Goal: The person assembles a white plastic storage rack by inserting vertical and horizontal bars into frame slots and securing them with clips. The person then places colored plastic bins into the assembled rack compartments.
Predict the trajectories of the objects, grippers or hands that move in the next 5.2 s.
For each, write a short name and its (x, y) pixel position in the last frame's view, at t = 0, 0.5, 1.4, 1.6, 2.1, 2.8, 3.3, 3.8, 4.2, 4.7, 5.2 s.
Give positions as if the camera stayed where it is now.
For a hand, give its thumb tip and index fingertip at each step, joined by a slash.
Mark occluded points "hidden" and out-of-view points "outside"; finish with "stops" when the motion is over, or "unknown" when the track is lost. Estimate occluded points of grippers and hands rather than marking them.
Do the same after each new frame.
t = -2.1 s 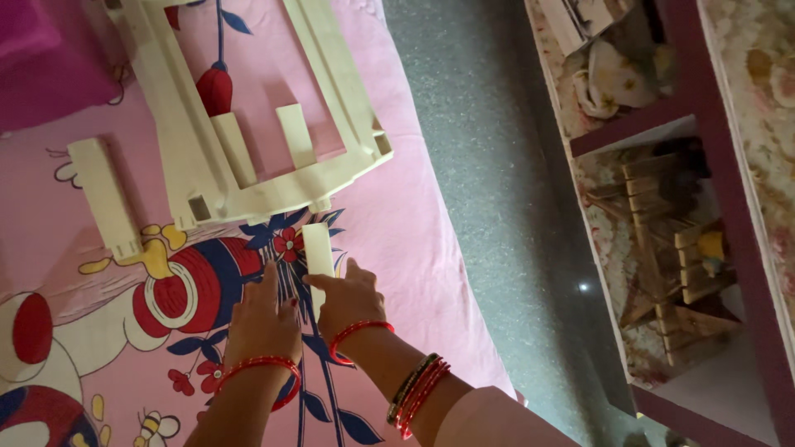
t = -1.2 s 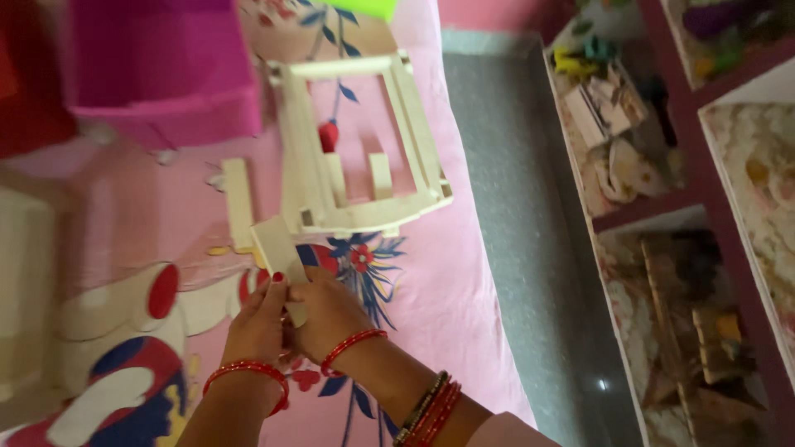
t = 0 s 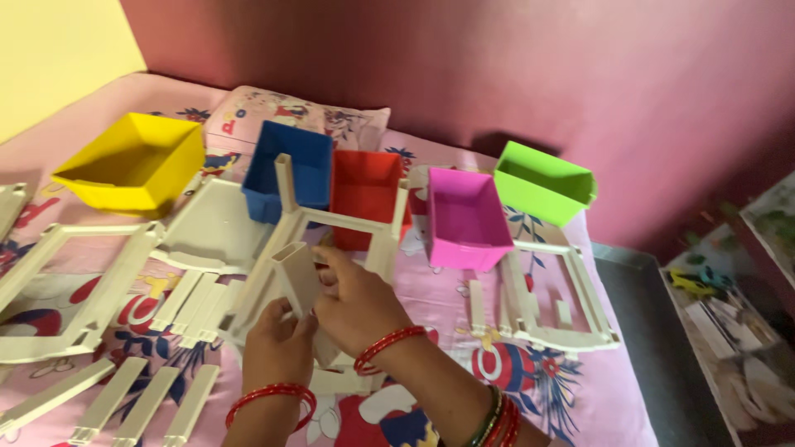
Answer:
white plastic leg bar: (306, 298) (253, 239) (230, 249) (225, 254) (215, 275) (210, 271) (219, 268) (213, 268) stops
left hand: (314, 308)/(305, 300) (260, 264)/(245, 254) (252, 314)/(238, 279) (255, 316)/(245, 280) (246, 327)/(245, 299) (244, 317)/(240, 297) (237, 314)/(237, 291) (240, 318)/(240, 295) (238, 317)/(243, 301) (241, 327)/(236, 327) (234, 317)/(236, 301)
right hand: (317, 299)/(316, 249) (232, 241)/(256, 209) (233, 262)/(235, 241) (227, 268)/(230, 248) (225, 283)/(223, 271) (240, 275)/(218, 270) (215, 265)/(244, 254) (220, 260)/(229, 263) (208, 262)/(225, 267) (194, 263)/(211, 266) (209, 263)/(230, 250)

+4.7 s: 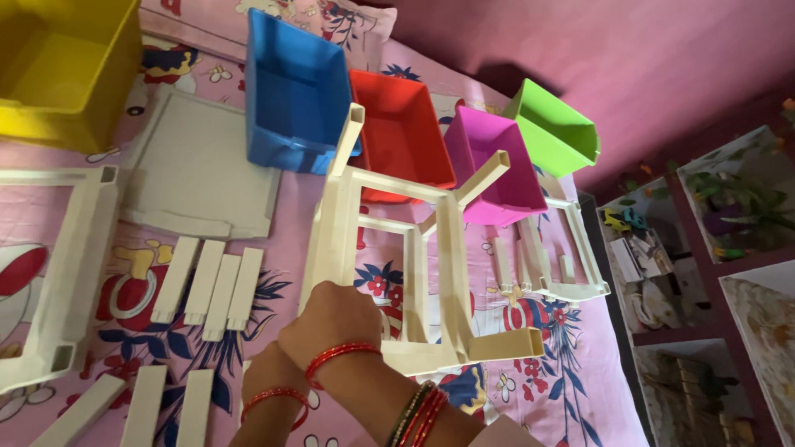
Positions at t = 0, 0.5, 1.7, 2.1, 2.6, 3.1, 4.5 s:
white plastic leg bar: (325, 326) (325, 323) hidden hidden (304, 343) hidden (335, 328)
left hand: (308, 356)/(295, 353) (319, 359)/(304, 331) (310, 367)/(304, 350) (305, 363)/(303, 351) (308, 359)/(304, 323) (277, 336)/(244, 286) (7, 301)/outside
right hand: (302, 328)/(320, 324) (328, 328)/(335, 294) (309, 361)/(322, 338) (318, 365)/(307, 351) (324, 362)/(316, 334) (305, 372)/(267, 301) (24, 304)/outside

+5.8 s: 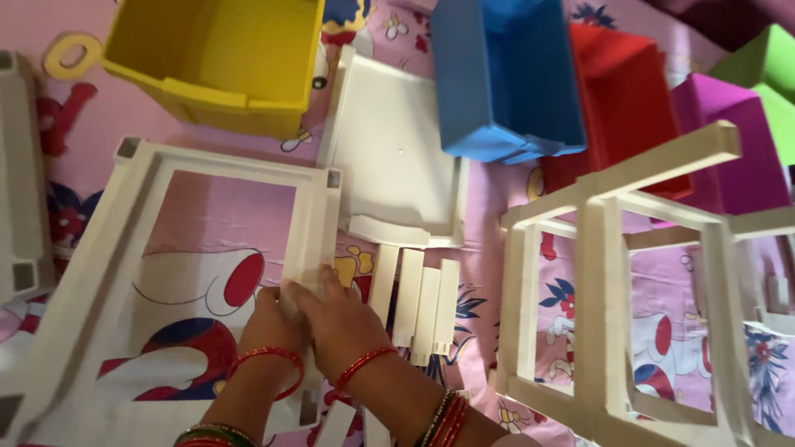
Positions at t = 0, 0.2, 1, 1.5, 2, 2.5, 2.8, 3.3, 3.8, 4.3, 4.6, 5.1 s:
white rectangular plastic shelf frame: (186, 292) (175, 265) (286, 298) outside outside outside outside outside (775, 362) (780, 362) (781, 361) outside
left hand: (302, 302)/(275, 293) (307, 294)/(276, 278) (566, 413)/(489, 347) outside outside outside outside outside outside outside outside outside
right hand: (323, 335)/(289, 284) (322, 344)/(297, 269) outside outside outside outside outside outside outside outside outside outside

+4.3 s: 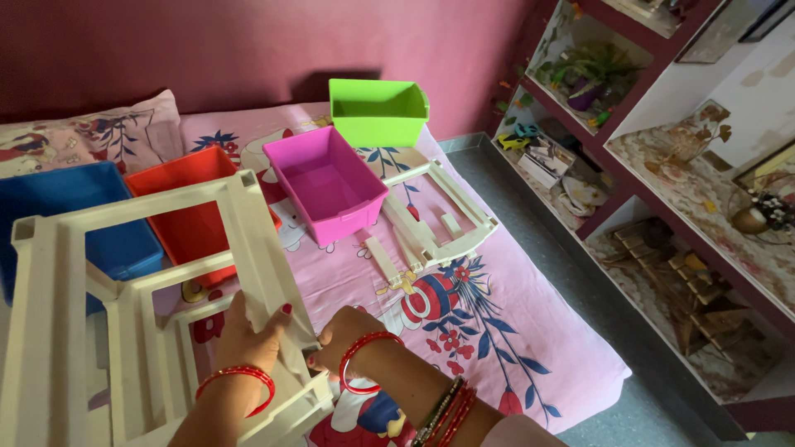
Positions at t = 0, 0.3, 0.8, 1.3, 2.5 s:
white rectangular plastic shelf frame: (159, 323) (156, 322) (123, 335) (86, 326) (24, 348)
left hand: (288, 307)/(258, 285) (286, 305)/(261, 287) (213, 332)/(172, 300) outside outside
right hand: (315, 363)/(334, 365) (308, 361)/(330, 354) (231, 360)/(225, 315) outside outside

